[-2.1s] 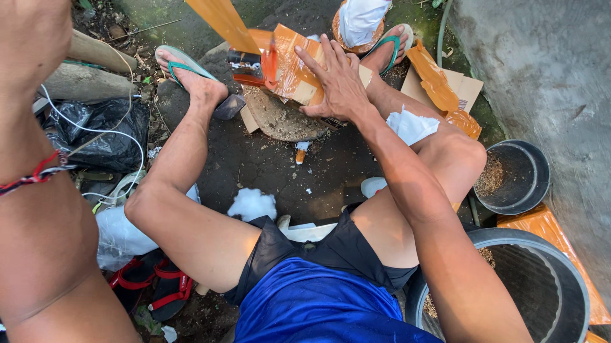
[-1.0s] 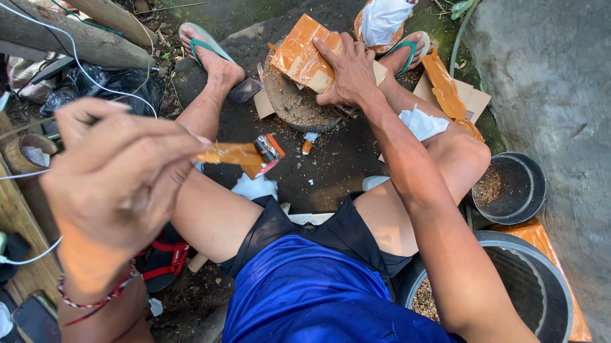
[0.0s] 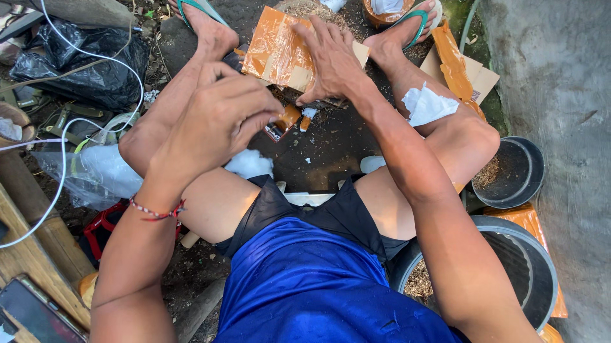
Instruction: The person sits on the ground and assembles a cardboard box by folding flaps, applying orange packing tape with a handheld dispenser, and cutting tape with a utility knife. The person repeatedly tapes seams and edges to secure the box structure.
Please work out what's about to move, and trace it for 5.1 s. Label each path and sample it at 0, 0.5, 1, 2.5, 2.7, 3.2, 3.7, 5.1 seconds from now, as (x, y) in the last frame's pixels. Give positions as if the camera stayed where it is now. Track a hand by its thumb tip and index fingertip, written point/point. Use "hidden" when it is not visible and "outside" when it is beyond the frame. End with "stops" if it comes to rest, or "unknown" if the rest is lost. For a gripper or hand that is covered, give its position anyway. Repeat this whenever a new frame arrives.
taped cardboard box: (291, 52) (297, 53) (299, 61) (297, 69) (300, 66) (292, 54) (297, 48) (305, 19)
orange tape dispenser: (281, 124) (285, 123) (295, 122) (295, 118) (295, 118) (297, 125) (288, 126) (302, 80)
left hand: (276, 120)/(275, 111) (289, 70)/(289, 60) (302, 28)/(301, 16) (328, 27)/(301, 44) (314, 0)/(290, 13) (299, 135)/(288, 126) (284, 120)/(280, 129) (301, 85)/(289, 75)
right hand: (302, 107)/(296, 25) (313, 110)/(303, 39) (315, 105)/(324, 28) (309, 110)/(325, 33) (314, 110)/(325, 26) (308, 107)/(301, 30) (321, 93)/(308, 20) (330, 65)/(348, 3)

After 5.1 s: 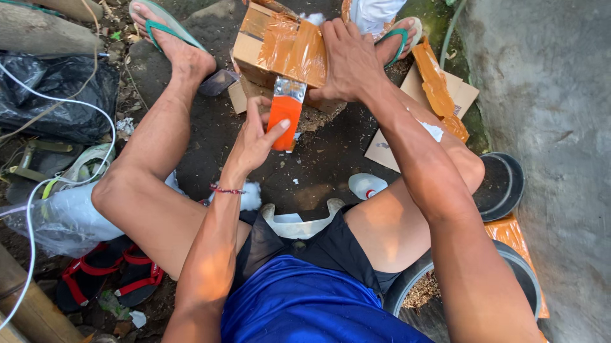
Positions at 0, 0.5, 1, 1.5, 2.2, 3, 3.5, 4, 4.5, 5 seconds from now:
taped cardboard box: (284, 50) (278, 59) (280, 62) (271, 54) (311, 189) (300, 235) (296, 241) (292, 240) (293, 234) (286, 187)
orange tape dispenser: (284, 116) (271, 131) (278, 115) (270, 127) (261, 119) stops
left hand: (284, 119)/(271, 106) (269, 135)/(260, 111) (275, 114)/(266, 94) (264, 128)/(264, 116) (281, 179)/(265, 113) (255, 226)/(235, 204) (254, 224)/(271, 205) (251, 223)/(272, 209) (262, 218)/(283, 206) (224, 150)/(242, 122)
right hand: (313, 94)/(327, 33) (315, 100)/(323, 26) (305, 100)/(315, 15) (288, 83)/(306, 20) (332, 203)/(355, 141) (339, 227)/(347, 203) (330, 228)/(336, 211) (324, 217)/(327, 204) (301, 247)/(332, 198) (423, 160)/(366, 151)

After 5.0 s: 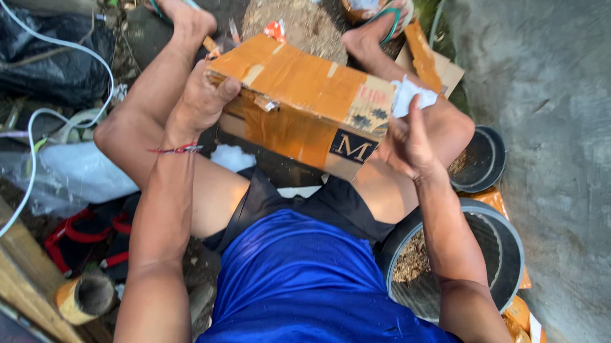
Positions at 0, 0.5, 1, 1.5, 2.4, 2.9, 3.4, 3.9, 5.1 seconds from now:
taped cardboard box: (301, 105) (360, 30) (324, 13) (307, 28) (307, 28) (307, 28) (307, 28) (305, 31) (274, 33)
orange tape dispenser: (275, 30) (275, 30) (242, 52) (266, 122) (291, 134) (302, 126) (310, 128) (293, 97) (304, 73)
left hand: (236, 86)/(251, 67) outside (254, 77)/(238, 74) (258, 146)/(251, 136) (281, 161)/(272, 152) (289, 153)/(279, 146) (289, 152)/(282, 141) (280, 108)/(274, 114) (287, 85)/(280, 94)
right hand: (422, 99)/(369, 98) (389, 73)/(389, 61) (359, 38)/(366, 21) (362, 69)/(370, 46) (325, 124)/(314, 115) (327, 126)/(319, 110) (336, 101)/(332, 103) (357, 39)/(353, 46) (335, 55)/(322, 56)

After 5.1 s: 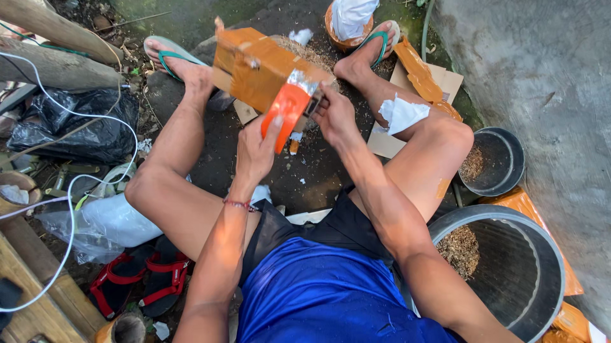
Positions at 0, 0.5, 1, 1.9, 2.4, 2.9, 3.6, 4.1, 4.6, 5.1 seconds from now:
taped cardboard box: (265, 74) (275, 47) (270, 48) (279, 55) (277, 47) (289, 48) (330, 172) (323, 209) (318, 229) (328, 146)
orange tape dispenser: (287, 110) (318, 59) (312, 65) (260, 122) (279, 109) (262, 104) (277, 95) stops
left hand: (278, 120)/(276, 127) (320, 44)/(299, 69) (315, 51)/(292, 79) (252, 126)/(245, 141) (275, 109)/(268, 124) (277, 123)/(267, 123) (300, 145)/(296, 109) (282, 174)/(277, 161) (267, 211)/(266, 206) (265, 177)/(277, 167)
right hand: (323, 84)/(312, 87) (308, 117)/(345, 58) (300, 102)/(326, 58) (299, 92)/(325, 57) (290, 89)/(325, 27) (318, 89)/(334, 35) (379, 214)/(371, 135) (375, 238)/(350, 166) (368, 246)/(350, 184) (358, 186)/(362, 170)

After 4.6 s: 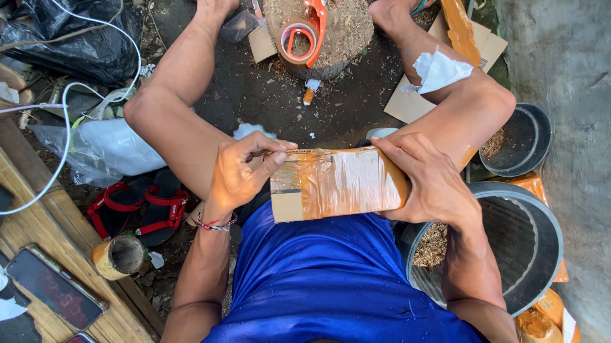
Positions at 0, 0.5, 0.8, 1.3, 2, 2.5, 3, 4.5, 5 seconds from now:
taped cardboard box: (336, 183) (359, 94) (360, 81) (331, 113) (318, 140) (323, 145) (358, 129) (374, 7) outside
left hand: (283, 156)/(282, 150) (285, 119)/(298, 111) (298, 121)/(306, 111) (299, 121)/(277, 89) (288, 126)/(291, 114) (284, 130)/(292, 126) (266, 116)/(282, 110) (348, 49)/(373, 45) (321, 70)/(335, 76)
right hand: (385, 208)/(378, 139) (382, 144)/(393, 126) (370, 135)/(393, 105) (351, 146)/(357, 97) (347, 165)/(325, 105) (348, 166)/(326, 111) (475, 143)/(456, 95) (397, 16)/outside (382, 18)/outside

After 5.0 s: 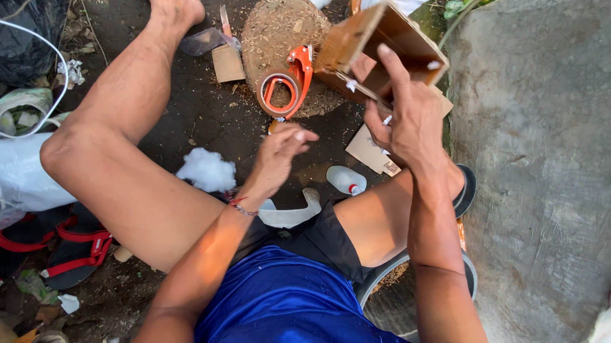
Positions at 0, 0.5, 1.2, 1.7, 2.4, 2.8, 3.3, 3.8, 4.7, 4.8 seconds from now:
taped cardboard box: (380, 55) (387, 56) (395, 48) (394, 58) (388, 44) (388, 43) (387, 38) (385, 41) (386, 29) (385, 31)
utility knife: (225, 23) (225, 23) (230, 36) (215, 66) (327, 74) (335, 73) (334, 74) (331, 73) (334, 73) (337, 66)
left hand: (303, 131)/(314, 136) (224, 70)/(226, 73) (242, 57)/(220, 48) (214, 74)/(206, 80) (312, 91)/(314, 86) (322, 92)/(323, 86) (325, 98)/(325, 83) (324, 99)/(319, 97) (329, 96)/(321, 90) (333, 82)/(324, 82)
right hand: (372, 103)/(386, 49) (372, 63)/(377, 2) (389, 72)/(402, 24) (358, 99)/(373, 44) (358, 89)/(365, 35) (357, 84)/(369, 39) (353, 74)/(354, 63) (354, 75)/(349, 60) (363, 66)/(355, 51) (362, 62)/(360, 54)

